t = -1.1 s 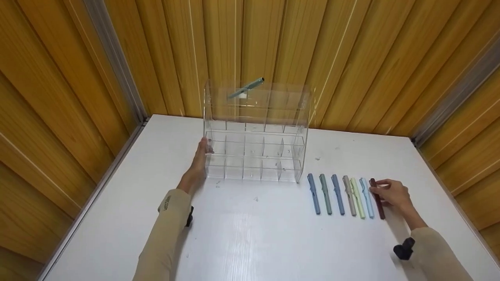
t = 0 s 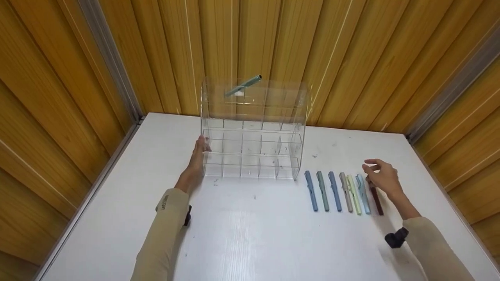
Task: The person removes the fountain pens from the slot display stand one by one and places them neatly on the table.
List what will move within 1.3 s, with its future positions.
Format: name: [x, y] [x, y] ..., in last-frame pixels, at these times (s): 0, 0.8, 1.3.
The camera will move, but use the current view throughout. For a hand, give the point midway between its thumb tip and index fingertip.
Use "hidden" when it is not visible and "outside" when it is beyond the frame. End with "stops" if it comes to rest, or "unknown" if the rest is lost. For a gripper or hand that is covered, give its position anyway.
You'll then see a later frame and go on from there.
right hand: [368, 165] [316, 131] [290, 109]

